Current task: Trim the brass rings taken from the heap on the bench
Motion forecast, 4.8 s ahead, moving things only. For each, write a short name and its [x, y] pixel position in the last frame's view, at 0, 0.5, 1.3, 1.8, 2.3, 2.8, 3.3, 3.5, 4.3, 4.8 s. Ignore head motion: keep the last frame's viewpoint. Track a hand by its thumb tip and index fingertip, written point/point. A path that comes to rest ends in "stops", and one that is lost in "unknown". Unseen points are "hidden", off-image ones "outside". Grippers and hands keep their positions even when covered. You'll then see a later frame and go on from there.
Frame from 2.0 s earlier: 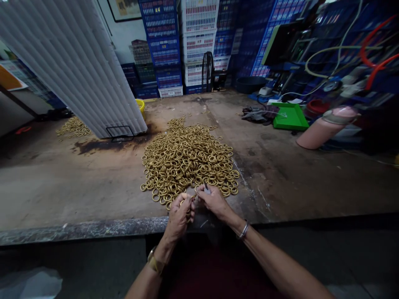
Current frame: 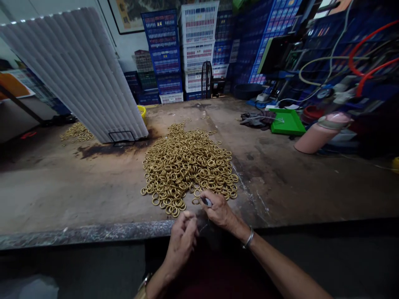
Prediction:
small trimming blade: [206, 201] [206, 206] [208, 197] [200, 207] [209, 174] [205, 173] [204, 195] [207, 193] [204, 199] [198, 204]
brass ring: hidden [196, 206] [196, 205] [194, 207] [194, 206] [188, 214] hidden hidden hidden hidden
brass ring: hidden hidden hidden hidden hidden hidden [196, 194] [196, 196] [196, 198] [194, 203]
left hand: [195, 218]/[197, 220] [190, 203]/[192, 205] [194, 205]/[195, 209] [193, 203]/[193, 209] [192, 205]/[191, 208] [188, 200]/[189, 209] [194, 195]/[194, 195] [194, 198]/[195, 198] [194, 198]/[195, 206] [193, 200]/[193, 210]
right hand: [203, 202]/[200, 202] [201, 207]/[200, 209] [199, 197]/[200, 202] [202, 208]/[198, 209] [210, 176]/[210, 173] [205, 174]/[204, 173] [198, 197]/[201, 203] [196, 195]/[199, 203] [200, 198]/[200, 205] [201, 204]/[197, 204]

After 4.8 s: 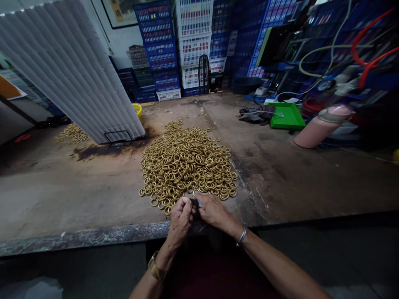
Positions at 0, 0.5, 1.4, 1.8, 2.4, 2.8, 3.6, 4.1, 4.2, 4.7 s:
small trimming blade: [196, 203] [198, 175] [203, 192] [201, 195] [201, 201] [197, 205] [193, 188] [200, 194] stops
brass ring: hidden hidden [190, 198] [191, 200] [191, 202] [190, 206] hidden hidden hidden hidden
left hand: [191, 201]/[192, 210] [184, 203]/[187, 206] [186, 197]/[188, 202] [191, 200]/[191, 208] [188, 201]/[188, 209] [188, 205]/[188, 213] [175, 203]/[178, 210] [185, 201]/[186, 205] [187, 204]/[188, 205] [187, 204]/[189, 209]
right hand: [200, 204]/[196, 204] [202, 179]/[200, 176] [192, 195]/[195, 197] [191, 196]/[195, 201] [196, 202]/[196, 207] [198, 207]/[194, 209] [192, 189]/[191, 189] [190, 199]/[193, 201] [190, 198]/[193, 201] [192, 196]/[194, 202]

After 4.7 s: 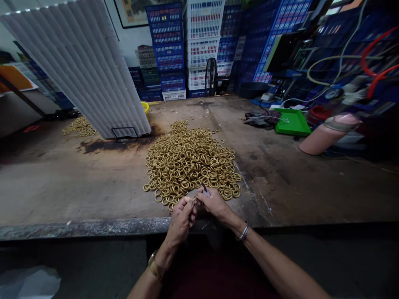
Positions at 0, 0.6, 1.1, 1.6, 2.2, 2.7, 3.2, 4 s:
small trimming blade: [206, 192] [198, 202] [196, 184] [191, 185] [200, 196] [205, 193] [210, 190] [202, 190]
brass ring: [194, 200] [192, 203] [189, 207] hidden hidden hidden hidden hidden
brass ring: hidden hidden hidden hidden [194, 198] [195, 198] [196, 198] [191, 207]
left hand: [193, 200]/[193, 206] [192, 199]/[192, 208] [186, 201]/[188, 207] [188, 200]/[188, 206] [193, 195]/[194, 197] [195, 197]/[197, 203] [194, 199]/[194, 205] [187, 205]/[189, 213]
right hand: [197, 193]/[198, 199] [200, 205]/[196, 205] [199, 187]/[197, 184] [197, 186]/[195, 185] [201, 197]/[199, 194] [195, 193]/[197, 200] [200, 193]/[198, 197] [204, 194]/[200, 191]

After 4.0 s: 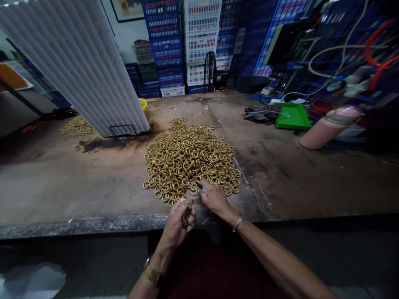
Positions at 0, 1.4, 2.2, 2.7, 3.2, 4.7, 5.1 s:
small trimming blade: [201, 187] [207, 187] [204, 190] [197, 185] [203, 192] [198, 183] [191, 182]
handful of brass rings: [186, 218] hidden hidden [182, 212] [187, 210] [184, 218] [181, 212]
left hand: [187, 202]/[189, 210] [193, 196]/[195, 201] [190, 198]/[191, 204] [184, 199]/[186, 199] [188, 195]/[189, 193] [186, 199]/[188, 206] [182, 196]/[185, 198]
right hand: [203, 191]/[200, 188] [196, 189]/[198, 196] [206, 193]/[202, 191] [197, 187]/[198, 183] [196, 192]/[196, 194] [198, 185]/[198, 184] [197, 184]/[194, 182]

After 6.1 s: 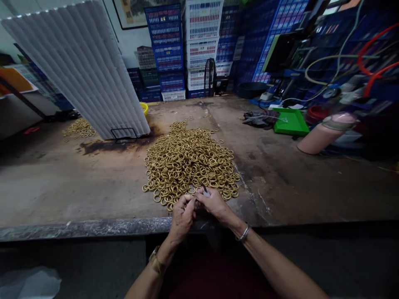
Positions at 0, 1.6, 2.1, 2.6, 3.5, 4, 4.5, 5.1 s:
small trimming blade: [206, 192] [195, 195] [194, 195] [209, 197] [214, 217] [215, 213] [215, 209] [202, 221]
brass ring: hidden hidden [194, 202] [202, 204] [203, 222] [200, 226] [202, 219] [198, 222]
right hand: [195, 194]/[199, 199] [191, 199]/[193, 194] [196, 199]/[194, 194] [204, 203]/[203, 204] [203, 216]/[206, 220] [203, 217]/[205, 223] [205, 212]/[204, 218] [207, 221]/[201, 220]

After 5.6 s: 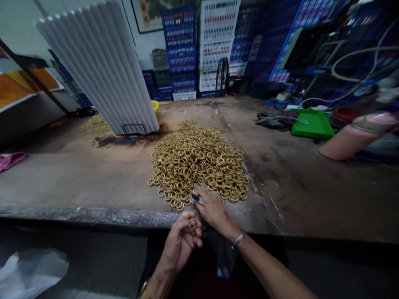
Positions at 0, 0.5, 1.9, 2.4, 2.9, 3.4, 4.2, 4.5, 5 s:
small trimming blade: [198, 199] [204, 204] [205, 214] [201, 215] [203, 192] [197, 190] [211, 203] [210, 203] [205, 214]
brass ring: [193, 223] hidden hidden hidden [188, 236] [185, 227] hidden hidden hidden
brass ring: hidden [198, 209] [198, 212] [196, 215] [194, 220] [184, 230] hidden hidden hidden
left hand: [190, 219]/[193, 217] [194, 209]/[194, 208] [195, 209]/[196, 217] [195, 209]/[195, 218] [191, 214]/[192, 222] [185, 209]/[187, 215] [200, 210]/[201, 214] [199, 209]/[200, 219] [198, 209]/[198, 217]
right hand: [198, 201]/[196, 196] [200, 204]/[197, 207] [206, 217]/[201, 219] [206, 219]/[200, 219] [205, 198]/[202, 191] [200, 194]/[197, 189] [200, 207]/[203, 210] [201, 205]/[203, 211] [205, 217]/[202, 221]

